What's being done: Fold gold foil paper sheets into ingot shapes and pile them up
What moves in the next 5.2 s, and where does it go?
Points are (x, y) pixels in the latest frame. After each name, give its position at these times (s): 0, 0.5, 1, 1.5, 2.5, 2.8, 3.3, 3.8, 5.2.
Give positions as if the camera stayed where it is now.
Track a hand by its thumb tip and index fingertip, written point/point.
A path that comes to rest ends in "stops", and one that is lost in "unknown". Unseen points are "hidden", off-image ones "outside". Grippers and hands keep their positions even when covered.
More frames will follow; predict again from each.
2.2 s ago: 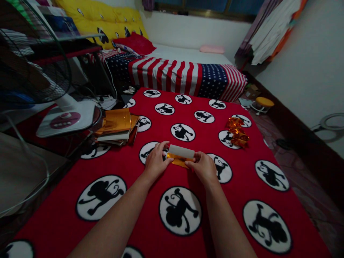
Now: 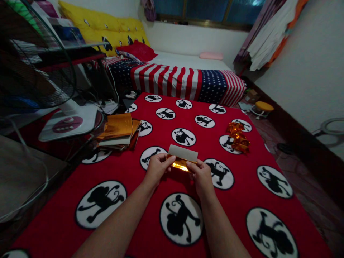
gold foil sheet with white backing: (182, 158) (181, 158) (180, 161) (179, 171) (177, 172) (176, 172) (176, 171) (177, 170) (179, 169)
left hand: (177, 157)/(174, 161) (163, 148)/(171, 157) (171, 153)/(170, 157) (174, 160)/(174, 161) (172, 184)/(175, 183) (173, 192)/(177, 184) (172, 190)/(178, 184) (174, 184)/(177, 183) (176, 177)/(173, 178)
right hand: (187, 162)/(185, 159) (186, 162)/(185, 159) (183, 167)/(183, 169) (181, 169)/(183, 162) (185, 192)/(180, 190) (183, 192)/(180, 184) (183, 191)/(179, 183) (183, 186)/(180, 185) (185, 185)/(184, 188)

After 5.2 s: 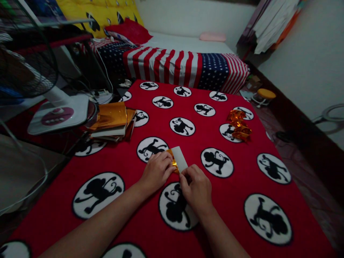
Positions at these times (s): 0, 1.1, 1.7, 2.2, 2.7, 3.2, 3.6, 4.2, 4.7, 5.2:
left hand: (175, 167)/(172, 168) (175, 167)/(170, 169) (173, 168)/(177, 170) (178, 171)/(176, 169) (178, 171)/(176, 169) (166, 165)/(176, 168) (171, 170)/(169, 171) (175, 169)/(169, 170) (175, 169)/(170, 167) (174, 168)/(167, 149)
right hand: (183, 174)/(183, 178) (183, 174)/(184, 177) (183, 174)/(184, 178) (184, 176)/(186, 181) (184, 183)/(179, 177) (183, 182)/(182, 183) (181, 179)/(183, 185) (181, 179)/(183, 184) (180, 182)/(178, 179) (179, 154)/(183, 145)

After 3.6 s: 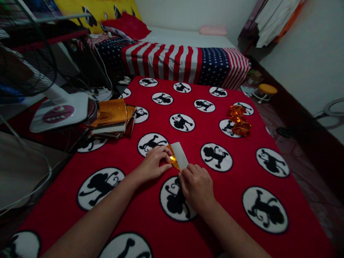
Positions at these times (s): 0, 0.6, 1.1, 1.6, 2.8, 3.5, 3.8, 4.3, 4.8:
left hand: (171, 165)/(169, 165) (175, 163)/(169, 165) (175, 163)/(170, 162) (174, 163)/(167, 145) (176, 152)/(173, 148) (179, 148)/(175, 148) (185, 154)/(181, 151) (181, 164)/(184, 162) (174, 170)/(182, 169)
right hand: (181, 173)/(183, 178) (181, 173)/(183, 178) (180, 176)/(179, 173) (179, 149)/(183, 141) (186, 150)/(190, 150) (185, 163)/(182, 161) (186, 171)/(182, 168) (185, 171)/(180, 171) (184, 173)/(180, 173)

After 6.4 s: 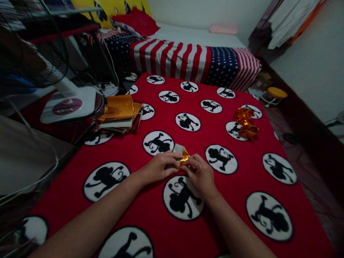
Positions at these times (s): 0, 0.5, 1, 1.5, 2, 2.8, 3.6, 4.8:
left hand: (178, 171)/(181, 171) (176, 172)/(180, 175) (175, 173)/(179, 176) (180, 169)/(179, 174) (181, 170)/(182, 170) (181, 170)/(183, 171) (181, 170)/(183, 171) (184, 164)/(187, 157)
right hand: (183, 166)/(182, 167) (184, 166)/(184, 168) (184, 165)/(184, 167) (185, 165)/(185, 167) (184, 165)/(185, 167) (187, 175)/(182, 167) (194, 169)/(190, 167) (191, 160)/(188, 155)

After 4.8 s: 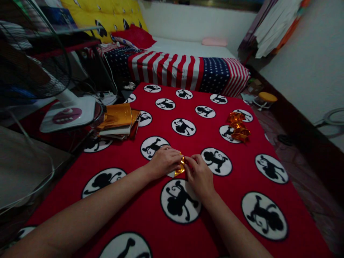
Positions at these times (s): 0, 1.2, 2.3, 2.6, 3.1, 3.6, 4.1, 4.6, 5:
gold foil sheet with white backing: (178, 166) (177, 167) (179, 158) (181, 161) stops
left hand: (180, 168)/(183, 160) (178, 154)/(178, 152) (169, 162)/(179, 158) (174, 172)/(180, 165) (170, 167)/(177, 162) (172, 168)/(176, 169) (172, 171)/(175, 172) stops
right hand: (187, 163)/(184, 158) (184, 158)/(186, 154) (185, 168)/(182, 164) (186, 168)/(184, 170) (184, 173)/(181, 172) (183, 174)/(179, 174) (179, 171)/(179, 173) (180, 168)/(182, 171) (181, 169)/(182, 172)

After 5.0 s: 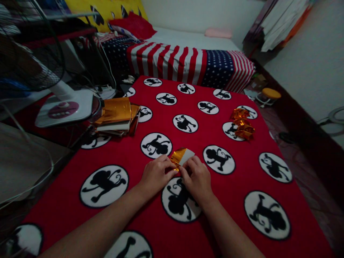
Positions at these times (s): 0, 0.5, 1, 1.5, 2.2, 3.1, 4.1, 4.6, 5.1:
right hand: (183, 167)/(184, 170) (184, 167)/(185, 170) (184, 166)/(185, 169) (184, 166)/(185, 169) (180, 170)/(183, 172) (180, 168)/(183, 170) (182, 166)/(184, 170) (185, 165)/(187, 166) (191, 164)/(190, 164)

